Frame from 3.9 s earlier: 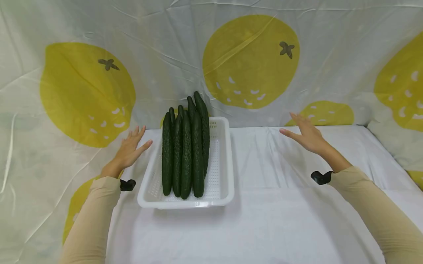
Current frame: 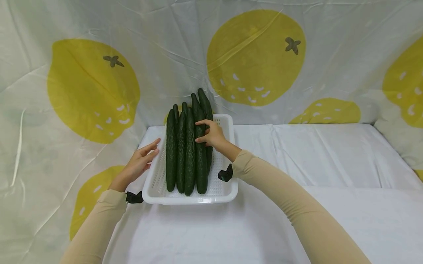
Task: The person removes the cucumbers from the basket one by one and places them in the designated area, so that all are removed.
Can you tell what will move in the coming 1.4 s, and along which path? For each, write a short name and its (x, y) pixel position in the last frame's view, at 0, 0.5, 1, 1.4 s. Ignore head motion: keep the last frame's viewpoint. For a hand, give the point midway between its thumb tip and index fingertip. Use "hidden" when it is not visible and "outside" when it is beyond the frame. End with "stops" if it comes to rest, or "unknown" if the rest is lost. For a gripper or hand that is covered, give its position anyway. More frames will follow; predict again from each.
smooth dark green cucumber: (201, 151) (202, 150) (207, 144) (210, 138)
right hand: (190, 132) (191, 130) (196, 123) (204, 114)

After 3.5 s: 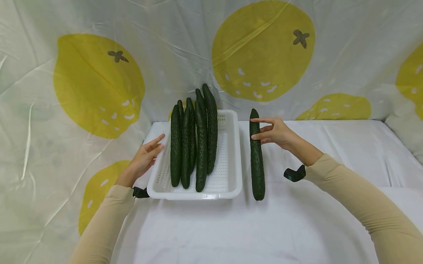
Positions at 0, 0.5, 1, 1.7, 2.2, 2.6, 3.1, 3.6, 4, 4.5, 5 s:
smooth dark green cucumber: (256, 155) (257, 156) (258, 155) (256, 157) (255, 159) (253, 159) (253, 163) stops
right hand: (249, 129) (249, 132) (248, 135) (247, 137) (245, 140) (245, 141) (248, 140) (252, 130) (247, 119) (227, 112) (206, 116)

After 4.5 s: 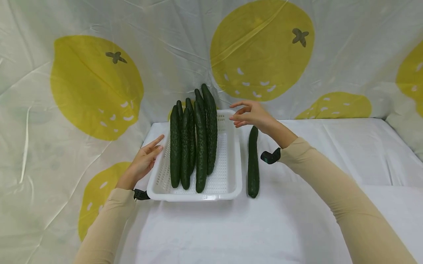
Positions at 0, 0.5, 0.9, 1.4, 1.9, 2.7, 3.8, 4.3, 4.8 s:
narrow-necked dark green cucumber: (202, 147) (202, 147) (202, 147) (202, 147) (201, 148) (199, 149) (199, 148) (201, 146) (209, 142)
right hand: (226, 112) (205, 116) (195, 121) (193, 125) (191, 129) (187, 133) (188, 132) (192, 126) (202, 119)

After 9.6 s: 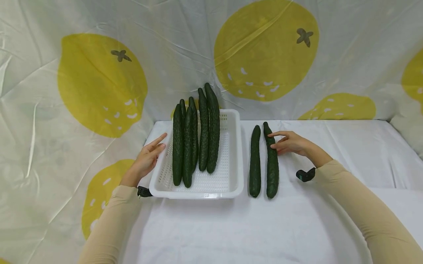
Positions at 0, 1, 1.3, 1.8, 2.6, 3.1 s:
right hand: (267, 142) (263, 121) (257, 116) (241, 109) (215, 109) (207, 112)

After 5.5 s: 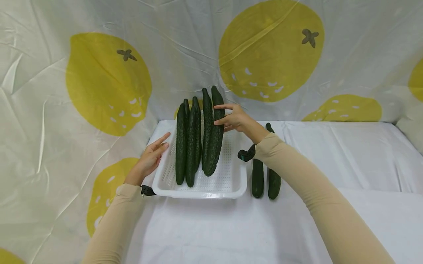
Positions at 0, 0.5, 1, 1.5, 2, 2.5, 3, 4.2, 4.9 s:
curved bumpy dark green cucumber: (218, 131) (223, 132) (233, 133) (246, 135) (256, 136) (268, 141) (279, 147) (292, 156) (293, 160)
right hand: (210, 115) (215, 114) (227, 114) (239, 115) (250, 116) (261, 122) (271, 127) (282, 138) (282, 144)

